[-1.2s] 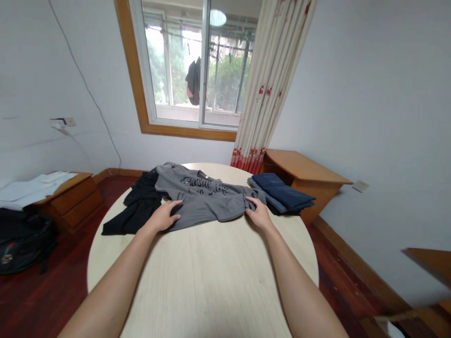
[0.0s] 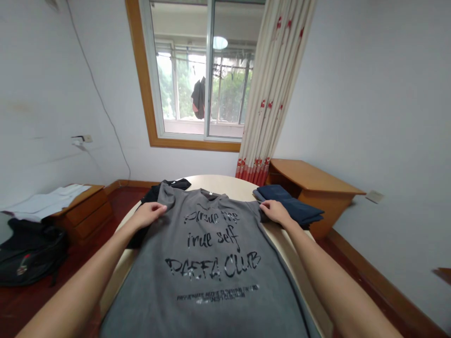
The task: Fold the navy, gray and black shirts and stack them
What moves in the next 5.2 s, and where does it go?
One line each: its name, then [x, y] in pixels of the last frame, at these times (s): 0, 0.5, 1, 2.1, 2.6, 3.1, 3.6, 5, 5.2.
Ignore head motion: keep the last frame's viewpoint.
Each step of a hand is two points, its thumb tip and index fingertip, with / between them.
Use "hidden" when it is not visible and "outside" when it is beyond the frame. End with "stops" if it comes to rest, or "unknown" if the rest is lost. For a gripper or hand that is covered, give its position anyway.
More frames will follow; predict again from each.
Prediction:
gray printed T-shirt: [211, 263] [213, 256] [215, 254] [220, 252] [220, 253] [222, 243] [216, 251] [217, 263] [217, 263]
left hand: [168, 208]/[164, 214] [165, 189]/[162, 185] [163, 185]/[158, 187] [156, 186]/[152, 185] [187, 195]/[186, 193] [186, 179]/[185, 179] [213, 217]/[210, 210] [171, 276]/[172, 254] [171, 278]/[171, 255]
right hand: [261, 206]/[259, 208] [254, 211]/[249, 207] [273, 185]/[270, 185] [275, 188]/[275, 185] [253, 195]/[251, 193] [252, 180]/[253, 179] [212, 216]/[212, 208] [267, 250]/[273, 238] [269, 250]/[274, 240]

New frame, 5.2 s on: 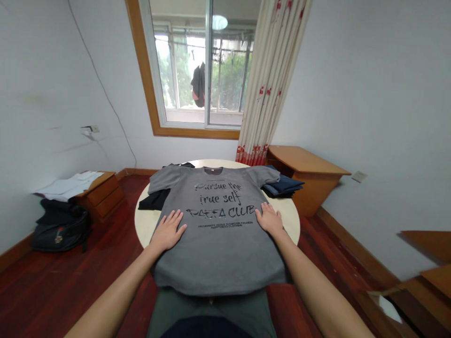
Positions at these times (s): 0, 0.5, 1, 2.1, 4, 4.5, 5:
left hand: [185, 226]/[184, 214] [184, 227]/[183, 215] [219, 245]/[218, 231] [215, 213]/[213, 204] [203, 174]/[200, 171] [165, 171]/[159, 173] [161, 177]/[157, 182]
right hand: [258, 210]/[263, 205] [261, 213]/[266, 207] [241, 215]/[241, 208] [218, 206]/[219, 198] [223, 176]/[225, 173] [215, 192]/[216, 187] [216, 191]/[216, 187]

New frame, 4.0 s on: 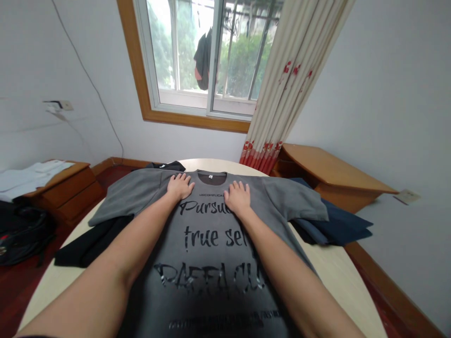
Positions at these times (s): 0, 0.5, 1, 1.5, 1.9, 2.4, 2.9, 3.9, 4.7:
gray printed T-shirt: [213, 255] [211, 258] [211, 258] [212, 260] [213, 267] stops
left hand: [195, 184]/[191, 178] [131, 179]/[123, 179] [124, 189]/[117, 195] [122, 173]/[117, 168] [164, 179]/[161, 175] [160, 202]/[150, 203] [162, 189]/[153, 187] [172, 187]/[166, 179] [172, 206]/[162, 195]
right hand: [225, 192]/[229, 186] [211, 224]/[212, 212] [212, 223]/[212, 212] unknown

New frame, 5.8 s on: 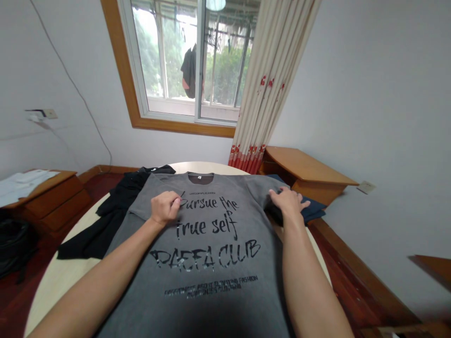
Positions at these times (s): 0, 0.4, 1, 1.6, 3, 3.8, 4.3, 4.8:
right hand: [271, 190]/[280, 190] [274, 190]/[281, 197] [237, 199]/[236, 198] [239, 191]/[237, 190] [225, 185]/[230, 183] [241, 183]/[243, 179] [240, 178]/[241, 174] [223, 189]/[230, 184]

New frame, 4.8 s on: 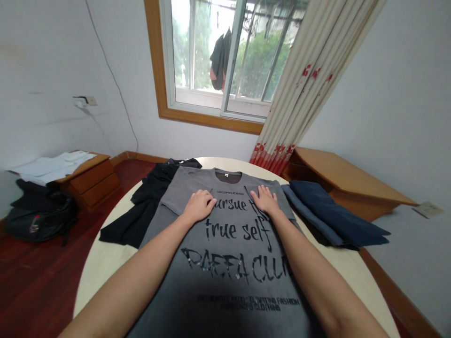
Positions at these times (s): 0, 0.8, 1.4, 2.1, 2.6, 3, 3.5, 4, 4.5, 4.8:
gray printed T-shirt: [234, 252] [226, 264] [230, 272] [252, 314] [253, 290] [254, 297] [248, 271] [240, 255] stops
left hand: [215, 199]/[214, 203] [185, 214]/[183, 205] [149, 261]/[142, 241] outside outside outside [206, 218]/[196, 231] [202, 182]/[195, 180] [214, 177]/[210, 179] [214, 185]/[211, 177]
right hand: [252, 190]/[259, 186] [244, 228]/[250, 213] [236, 247]/[239, 231] [236, 245]/[238, 230] unknown

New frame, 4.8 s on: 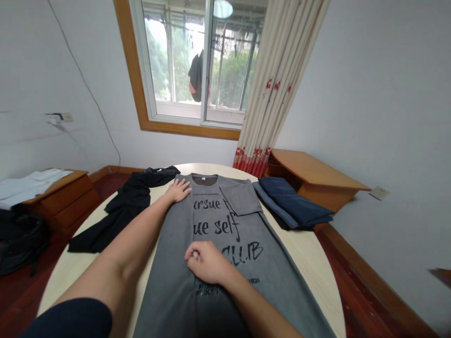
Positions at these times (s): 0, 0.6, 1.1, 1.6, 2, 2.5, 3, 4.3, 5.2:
gray printed T-shirt: [220, 252] [223, 251] [221, 248] [219, 252] [217, 261] [216, 281] [215, 276] [211, 276] [210, 250]
left hand: [191, 188]/[189, 182] [191, 181]/[190, 176] [189, 178]/[189, 177] [185, 232]/[186, 216] [172, 333]/[178, 282] outside outside [226, 337]/[245, 316] outside
right hand: [192, 263]/[185, 263] [192, 253]/[186, 252] [191, 247]/[185, 245] [192, 247]/[189, 241] [183, 289]/[189, 276] [180, 337]/[189, 326] [219, 309]/[227, 313] [254, 243]/[256, 244] [234, 189]/[237, 186]

